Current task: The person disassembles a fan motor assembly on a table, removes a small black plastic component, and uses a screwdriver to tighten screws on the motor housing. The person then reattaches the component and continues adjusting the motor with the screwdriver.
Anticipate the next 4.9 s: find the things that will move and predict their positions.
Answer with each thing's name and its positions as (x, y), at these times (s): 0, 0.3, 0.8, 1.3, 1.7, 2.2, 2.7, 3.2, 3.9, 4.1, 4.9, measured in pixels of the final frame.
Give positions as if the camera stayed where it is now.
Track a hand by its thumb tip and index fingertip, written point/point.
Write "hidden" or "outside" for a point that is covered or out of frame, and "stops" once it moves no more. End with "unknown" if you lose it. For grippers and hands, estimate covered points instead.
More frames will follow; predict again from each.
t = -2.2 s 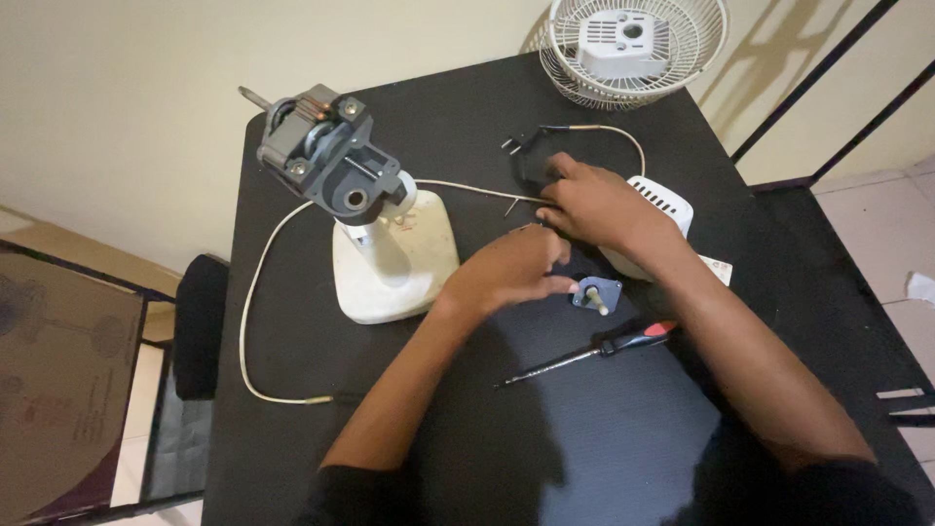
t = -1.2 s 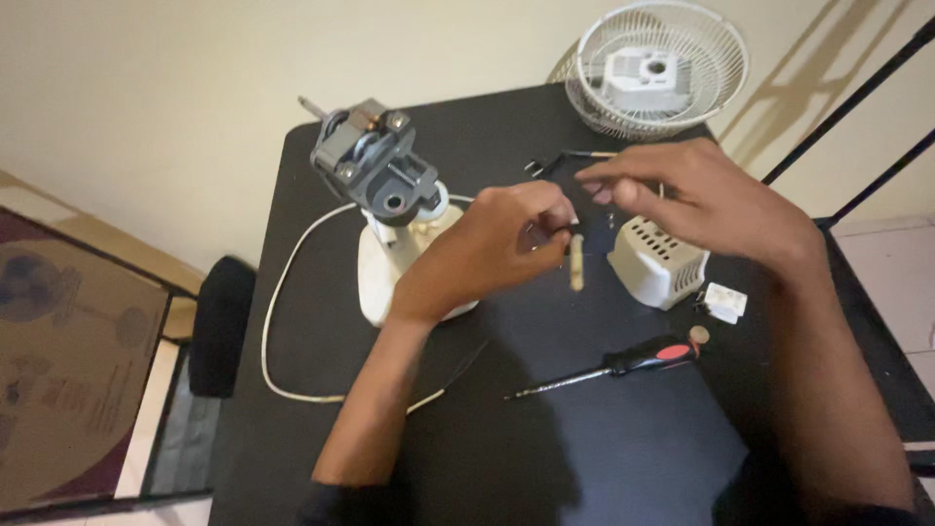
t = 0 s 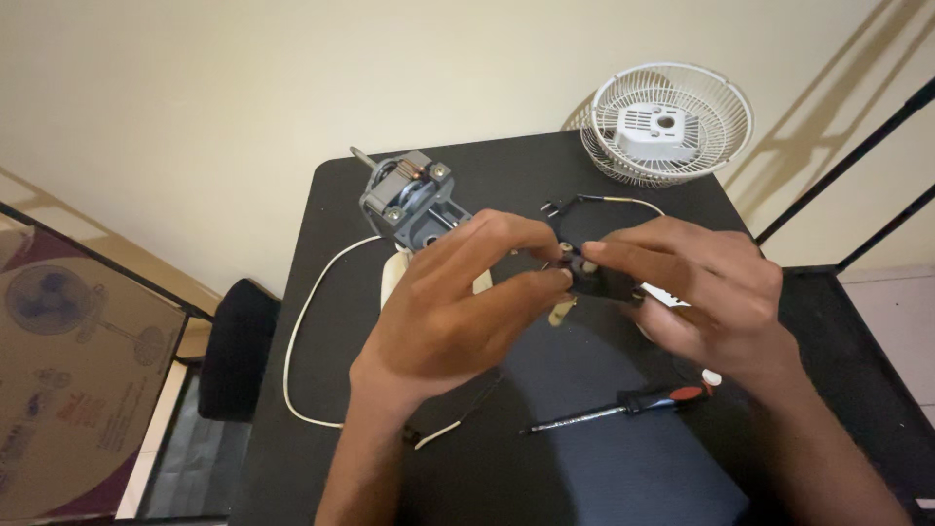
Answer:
black plastic gearbox cover with white shaft: (593, 278) (574, 254) (458, 241) (470, 195) (437, 217) (419, 230) (412, 234) (427, 236) stops
left hand: (556, 295)/(561, 278) (510, 265)/(502, 241) (383, 234)/(343, 155) (372, 234)/(328, 164) (406, 252)/(387, 201) (397, 247)/(376, 211) (393, 248)/(381, 215) (396, 252)/(389, 223) (411, 267)/(397, 230) (402, 254)/(396, 232) (400, 256)/(395, 235)
right hand: (617, 285)/(601, 241) (608, 268)/(593, 212) (472, 265)/(435, 212) (498, 206)/(472, 162) (465, 233)/(450, 202) (464, 235)/(438, 216) (443, 243)/(420, 221) (473, 273)/(443, 218) (483, 248)/(463, 222) (482, 243)/(457, 221) (473, 254)/(463, 212)

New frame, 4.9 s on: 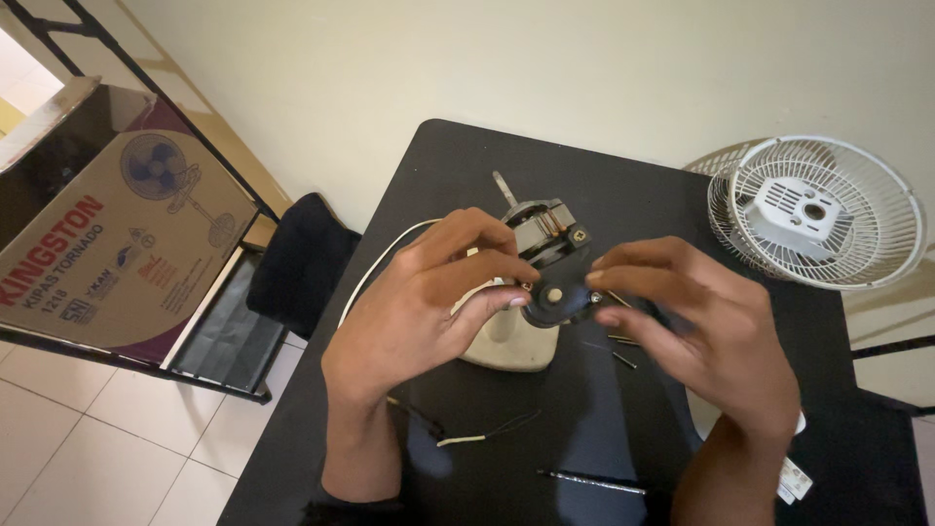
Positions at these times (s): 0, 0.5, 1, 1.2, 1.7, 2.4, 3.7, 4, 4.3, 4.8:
left hand: (525, 304)/(525, 275) (532, 306)/(532, 270) (533, 302)/(537, 261) (533, 310)/(535, 260) (536, 325)/(530, 264) (539, 326)/(534, 269) (531, 301)/(513, 270) (513, 290)/(527, 266) (531, 295)/(524, 272) (510, 293)/(526, 271)
right hand: (598, 321)/(606, 275) (592, 320)/(611, 282) (594, 311)/(609, 282) (599, 309)/(600, 292) (603, 304)/(600, 289) (589, 305)/(597, 287) stops

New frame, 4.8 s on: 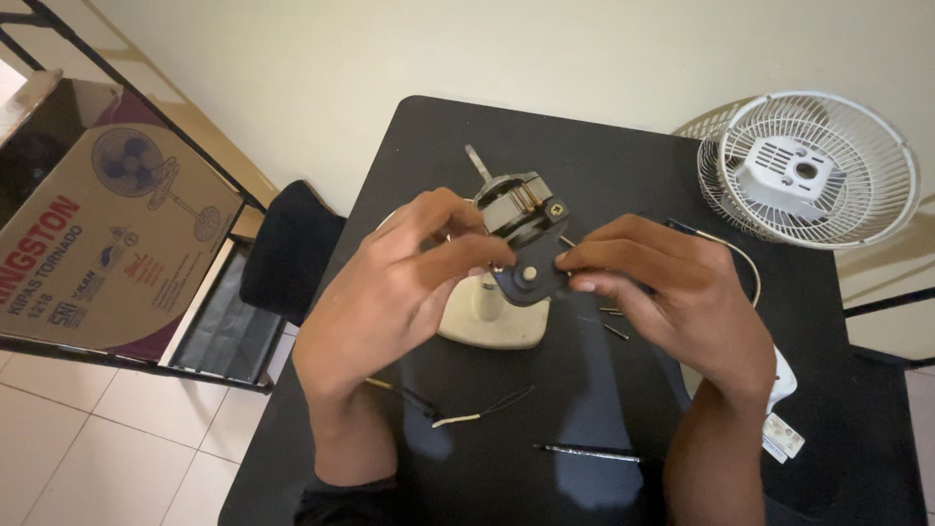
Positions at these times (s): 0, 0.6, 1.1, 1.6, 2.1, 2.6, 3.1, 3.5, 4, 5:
red and black screwdriver: (608, 454) (608, 454) (608, 454) (608, 454) (608, 454) (608, 454) (608, 454) (608, 454) (638, 444) (479, 391)
left hand: (486, 275)/(501, 251) (511, 289)/(489, 255) (505, 277)/(496, 256) (484, 276)/(499, 257) (485, 276)/(500, 255) (478, 276)/(497, 254) (459, 288)/(465, 250) (528, 448)/(525, 412) (550, 471)/(555, 440) (402, 399)/(399, 350)
right hand: (574, 286)/(574, 261) (573, 289)/(573, 262) (573, 286)/(573, 261) (572, 287)/(572, 260) (563, 292)/(579, 263) (560, 291)/(579, 261) (577, 313)/(585, 267) (591, 448)/(587, 404) (582, 438)/(566, 417) (623, 394)/(603, 366)

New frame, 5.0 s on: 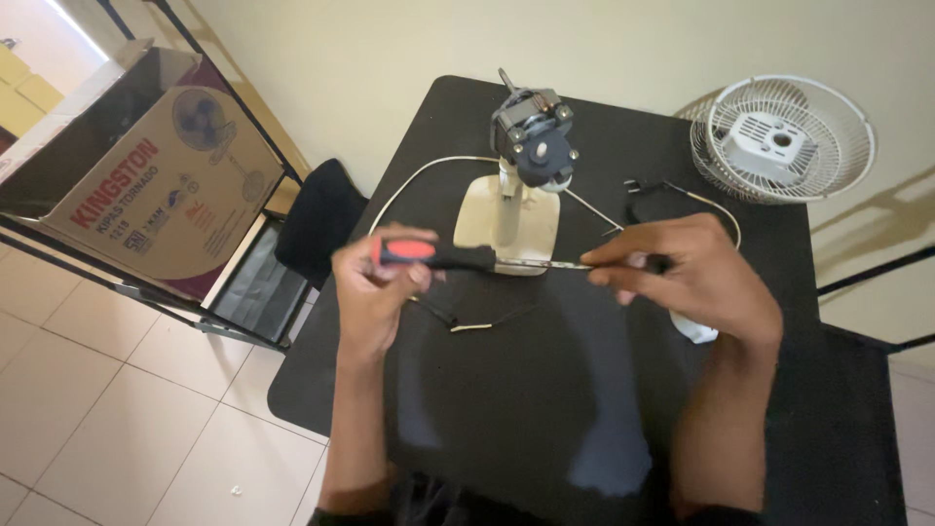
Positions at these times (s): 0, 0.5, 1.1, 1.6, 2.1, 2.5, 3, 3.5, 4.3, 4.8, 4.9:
red and black screwdriver: (489, 262) (510, 113) (576, 57) (655, 52) (652, 45) (662, 51) (654, 46) (642, 61) (642, 69) (623, 92) (613, 95)
left hand: (429, 266)/(428, 239) (419, 112)/(464, 8) (586, 64)/outside (671, 60)/outside (683, 57)/outside (707, 51)/outside (699, 43)/outside (706, 49)/outside (711, 43)/outside (730, 76)/outside (721, 71)/outside
right hand: (602, 275)/(588, 254) (583, 163)/(588, 136) (575, 170)/(577, 140) (588, 175)/(591, 157) (586, 169)/(588, 154) (593, 166)/(594, 153) (590, 160)/(597, 144) (590, 171)/(593, 169) (594, 180)/(597, 173) (586, 163)/(598, 135) (587, 161)/(592, 139)

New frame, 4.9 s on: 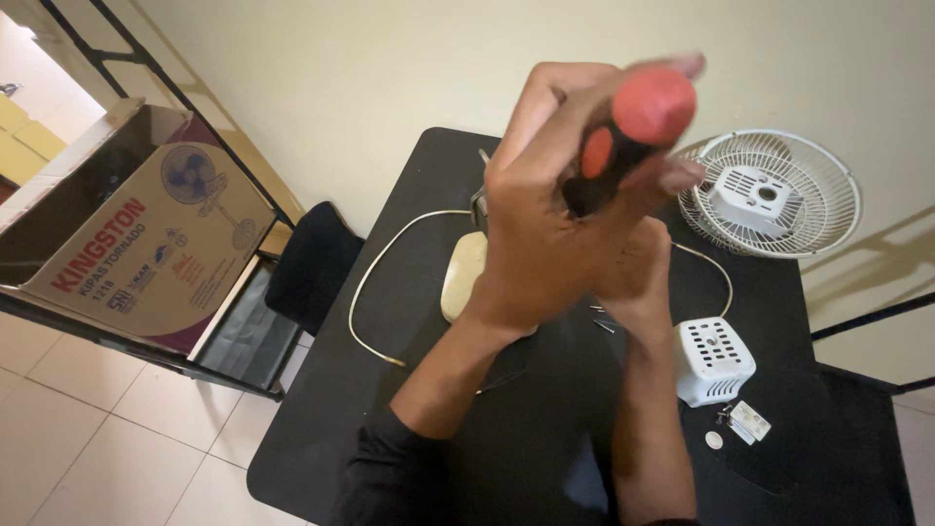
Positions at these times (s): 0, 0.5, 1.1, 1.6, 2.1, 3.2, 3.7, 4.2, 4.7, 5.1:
red and black screwdriver: (589, 187) (592, 167) (611, 122) (591, 154) (589, 164) (601, 163) (634, 183) (658, 198) (636, 179) (643, 161)
left hand: (696, 189)/(653, 95) (679, 168)/(603, 49) (637, 146)/(624, 92) (670, 158)/(626, 69) (661, 159)/(618, 77) (639, 186)/(596, 113) (657, 204)/(632, 150) (595, 223)/(576, 177) (568, 232)/(555, 197) (564, 240)/(555, 206)
right hand: (570, 233)/(573, 210) (564, 233)/(575, 229) (575, 243)/(569, 229) (563, 232)/(572, 234) (560, 235)/(568, 225) (556, 231)/(553, 219) (694, 259)/(716, 177) (681, 195)/(777, 97) (681, 174)/(711, 80) (726, 182)/(781, 78)

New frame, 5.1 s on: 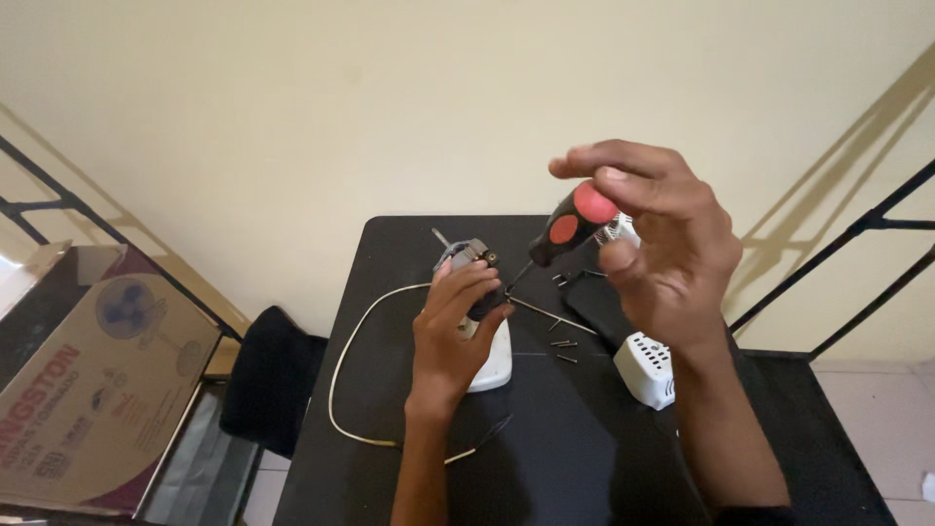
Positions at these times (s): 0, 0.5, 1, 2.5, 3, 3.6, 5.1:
red and black screwdriver: (548, 248) (538, 245) (551, 249) (561, 267) (541, 251) (560, 266) (543, 269)
right hand: (602, 253)/(612, 189) (598, 240)/(612, 189) (606, 244)/(640, 193) (577, 269)/(655, 224) (544, 260)/(614, 190) (587, 273)/(642, 209) (631, 265)/(607, 223)

